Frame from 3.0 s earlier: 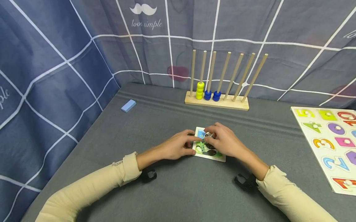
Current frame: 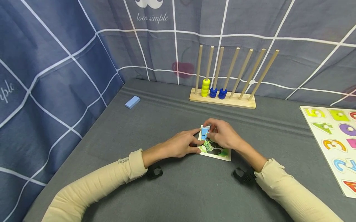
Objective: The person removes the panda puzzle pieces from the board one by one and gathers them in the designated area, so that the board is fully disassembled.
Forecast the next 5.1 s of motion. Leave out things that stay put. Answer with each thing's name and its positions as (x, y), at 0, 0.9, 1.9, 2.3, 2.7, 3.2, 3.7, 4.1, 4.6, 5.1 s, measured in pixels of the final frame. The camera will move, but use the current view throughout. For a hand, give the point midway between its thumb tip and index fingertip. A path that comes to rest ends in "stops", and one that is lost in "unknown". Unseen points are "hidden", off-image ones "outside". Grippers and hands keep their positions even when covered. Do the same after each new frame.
blue sky corner puzzle piece: (205, 131) (216, 130) (245, 138) (244, 139) (244, 138) stops
right hand: (206, 132) (216, 130) (245, 138) (245, 139) (245, 139) (242, 135) (223, 133) (210, 136) stops

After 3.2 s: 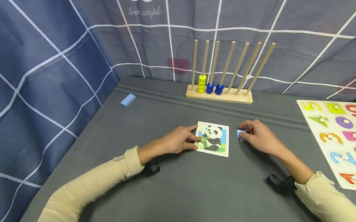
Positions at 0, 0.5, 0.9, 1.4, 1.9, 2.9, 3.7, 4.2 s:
right hand: (239, 132) (220, 129) (207, 133) (208, 134) (209, 133) (210, 130) (213, 129) (213, 128)

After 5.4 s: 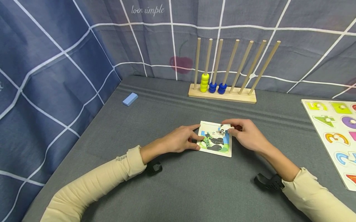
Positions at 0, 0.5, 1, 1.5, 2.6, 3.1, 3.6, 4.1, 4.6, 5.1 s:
panda face puzzle piece: (225, 129) (244, 132) (259, 136) (259, 136) hidden (260, 136) stops
panda ear and sky corner puzzle piece: hidden (225, 132) (225, 132) (225, 132) (225, 132) (225, 132) (226, 131) (226, 131) (226, 130) (234, 126)
right hand: (225, 127) (248, 129) (263, 136) (263, 137) (232, 136) (221, 135) (222, 135) (222, 134) (224, 129) (232, 125)

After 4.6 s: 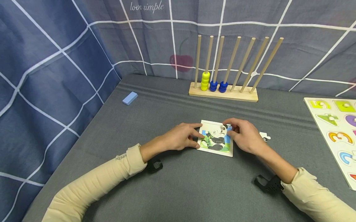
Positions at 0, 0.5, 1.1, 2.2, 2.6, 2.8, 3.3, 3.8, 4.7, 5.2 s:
panda ear and sky corner puzzle piece: (227, 129) (235, 126) (269, 133) (277, 139) stops
right hand: (225, 128) (234, 124) (268, 132) (277, 138) (275, 137) (269, 136) (235, 140) (210, 136) stops

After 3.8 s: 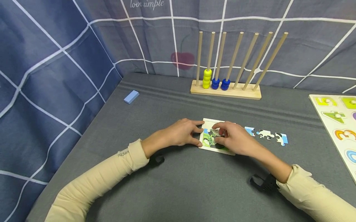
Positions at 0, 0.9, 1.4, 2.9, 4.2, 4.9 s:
bamboo and sky edge puzzle piece: (208, 134) (208, 133) (208, 133) (235, 139) (250, 143) (247, 142)
right hand: (212, 135) (210, 135) (210, 136) (239, 139) (252, 143) (244, 142)

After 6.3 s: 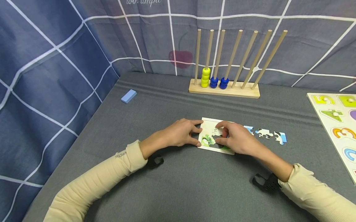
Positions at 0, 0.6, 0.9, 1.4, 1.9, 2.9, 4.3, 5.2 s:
black and white panda body puzzle piece: (217, 134) (217, 133) (217, 133) (218, 133) (237, 137) (264, 145) hidden (266, 143)
right hand: (215, 134) (214, 134) (216, 133) (218, 132) (236, 137) (264, 143) (243, 141) (220, 138)

